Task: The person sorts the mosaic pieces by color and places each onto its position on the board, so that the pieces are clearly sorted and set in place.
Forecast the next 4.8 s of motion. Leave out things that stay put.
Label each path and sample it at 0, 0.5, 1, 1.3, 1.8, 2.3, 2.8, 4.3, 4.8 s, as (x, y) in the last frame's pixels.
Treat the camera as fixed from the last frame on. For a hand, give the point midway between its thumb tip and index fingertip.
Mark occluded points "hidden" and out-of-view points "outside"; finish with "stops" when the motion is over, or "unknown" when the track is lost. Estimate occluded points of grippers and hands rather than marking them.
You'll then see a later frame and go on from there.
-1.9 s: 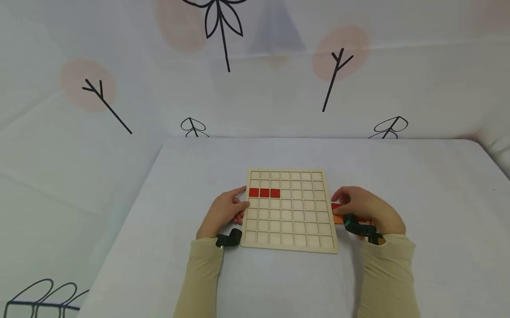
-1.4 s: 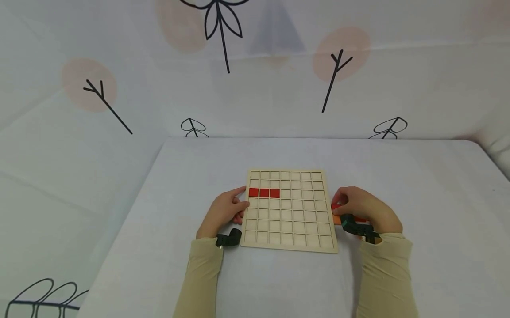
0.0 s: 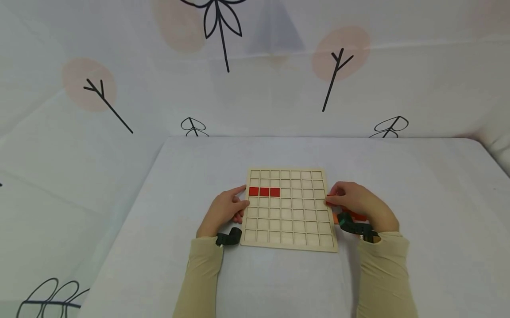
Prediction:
red square tile: (329, 201) (325, 199) (320, 193) (314, 192) (304, 191) (296, 192) (292, 191) (286, 193) (286, 193)
right hand: (336, 201) (333, 199) (326, 194) (321, 193) (312, 192) (304, 192) (300, 193) (294, 195) (294, 196)

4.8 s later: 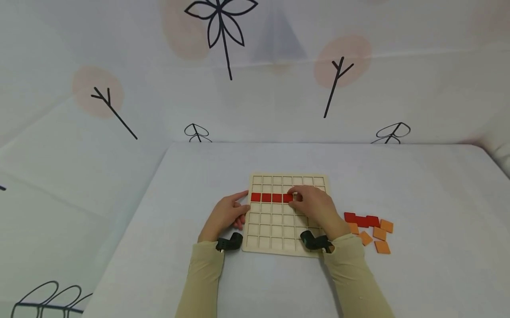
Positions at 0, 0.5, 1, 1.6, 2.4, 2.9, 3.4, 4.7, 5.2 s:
right hand: (295, 201) (295, 201) (297, 200) (304, 197) (321, 198) (334, 198) (346, 203) (353, 218) (353, 212)

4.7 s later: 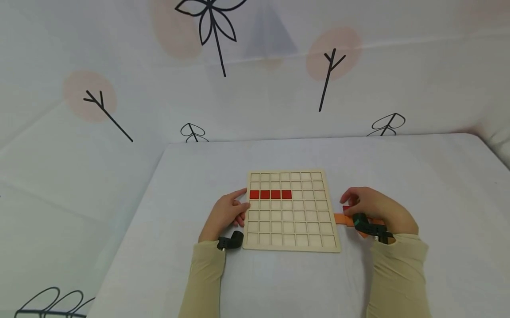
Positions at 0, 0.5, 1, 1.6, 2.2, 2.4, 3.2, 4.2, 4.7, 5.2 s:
red square tile: (347, 208) (346, 201) (347, 201) (346, 199) (344, 194) (343, 193) (338, 191) (329, 188) (320, 188) (310, 191)
right hand: (352, 210) (351, 205) (352, 203) (353, 201) (351, 194) (351, 193) (347, 192) (336, 189) (327, 189) (318, 192)

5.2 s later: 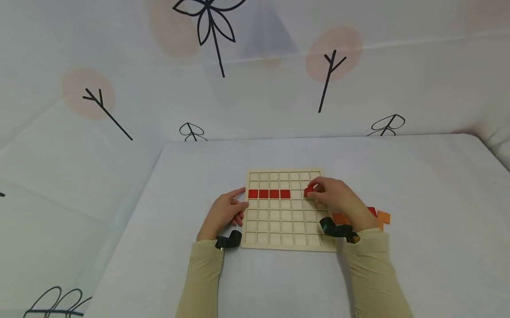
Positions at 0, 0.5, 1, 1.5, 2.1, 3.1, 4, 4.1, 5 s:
red square tile: (308, 192) (301, 193) (299, 193) stops
right hand: (316, 193) (308, 194) (307, 195) (305, 194) (304, 193) (304, 194) (304, 193) (305, 193) (310, 198)

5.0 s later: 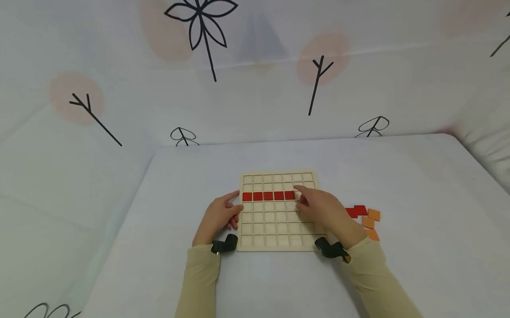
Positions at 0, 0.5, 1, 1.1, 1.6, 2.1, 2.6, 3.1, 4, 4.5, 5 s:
red square tile: (360, 210) (360, 210) (360, 210) (360, 210) (360, 210) (360, 210) (360, 209) (360, 209) (360, 198) (353, 196) (341, 195)
right hand: (302, 199) (323, 197) (339, 199) (342, 200) (355, 202) (364, 210) (367, 214) (368, 213) (364, 201) (355, 199) (346, 196)

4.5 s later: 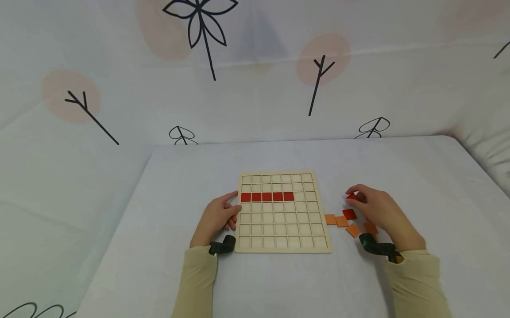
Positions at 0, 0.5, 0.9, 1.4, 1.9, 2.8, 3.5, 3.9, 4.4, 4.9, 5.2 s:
red square tile: (352, 198) (341, 196) (333, 193) (323, 193) (313, 196) (306, 197) (303, 196) stops
right hand: (355, 201) (346, 198) (341, 195) (331, 194) (321, 197) (313, 199) stops

